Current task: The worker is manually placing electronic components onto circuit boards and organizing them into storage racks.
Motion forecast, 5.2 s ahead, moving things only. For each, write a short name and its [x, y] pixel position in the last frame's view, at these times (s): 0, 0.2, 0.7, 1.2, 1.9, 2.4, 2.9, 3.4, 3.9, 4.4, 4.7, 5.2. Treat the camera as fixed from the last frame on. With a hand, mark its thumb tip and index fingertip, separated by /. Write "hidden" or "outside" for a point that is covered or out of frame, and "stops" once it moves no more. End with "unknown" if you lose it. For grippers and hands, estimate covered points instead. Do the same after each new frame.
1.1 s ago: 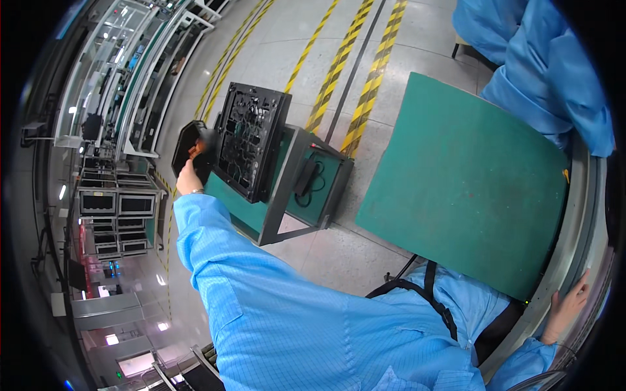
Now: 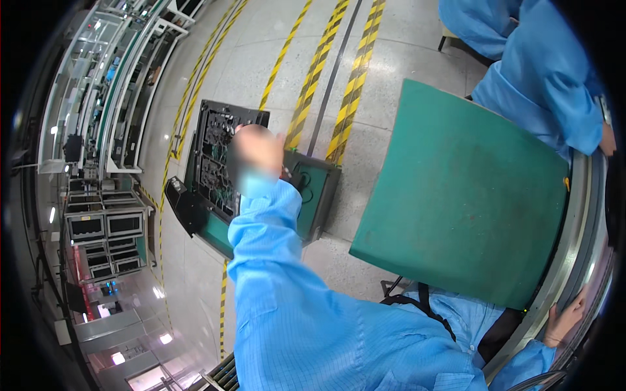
black circuit board carrier tray: [221, 156] [224, 160] [236, 141] [512, 275] [474, 220] [540, 302] outside outside hidden hidden hidden hidden
black circuit board carrier tray: [241, 178] [239, 179] [240, 156] [487, 284] [460, 342] [460, 342] [460, 342] hidden hidden hidden hidden hidden
left hand: [273, 135]/[244, 125] [259, 122]/[253, 108] [276, 123]/[261, 91] [514, 272]/[572, 261] [412, 187]/[391, 154] [500, 210]/[498, 178] [567, 336]/[568, 330] [562, 342]/[563, 337] [564, 340]/[559, 340] [562, 330]/[556, 330] [564, 314]/[558, 317] [562, 316]/[557, 317]
right hand: [561, 310]/[587, 287] [558, 311]/[586, 287] [555, 310]/[586, 288] [554, 300]/[585, 283] [520, 250]/[533, 239] [539, 354]/[556, 341] outside outside outside outside outside outside

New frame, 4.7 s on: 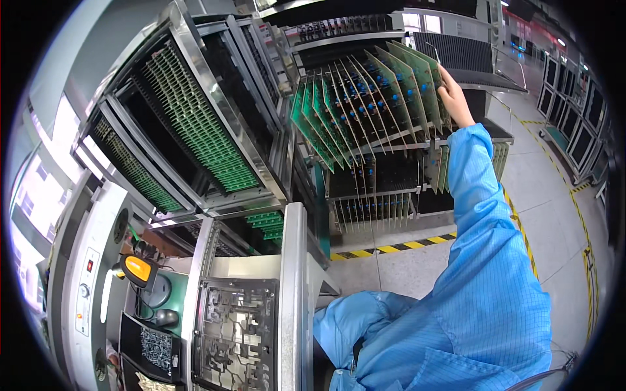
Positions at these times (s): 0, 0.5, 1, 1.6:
beige circuit board with blue components: [426, 84] [440, 79] [487, 103] [214, 347]
left hand: outside/[228, 387] [224, 390]/[229, 385] [250, 347]/[243, 322] [197, 374]/[204, 363]
right hand: [440, 87]/[435, 64] [453, 79]/[455, 67] [511, 230]/[521, 212] [283, 249]/[241, 237]

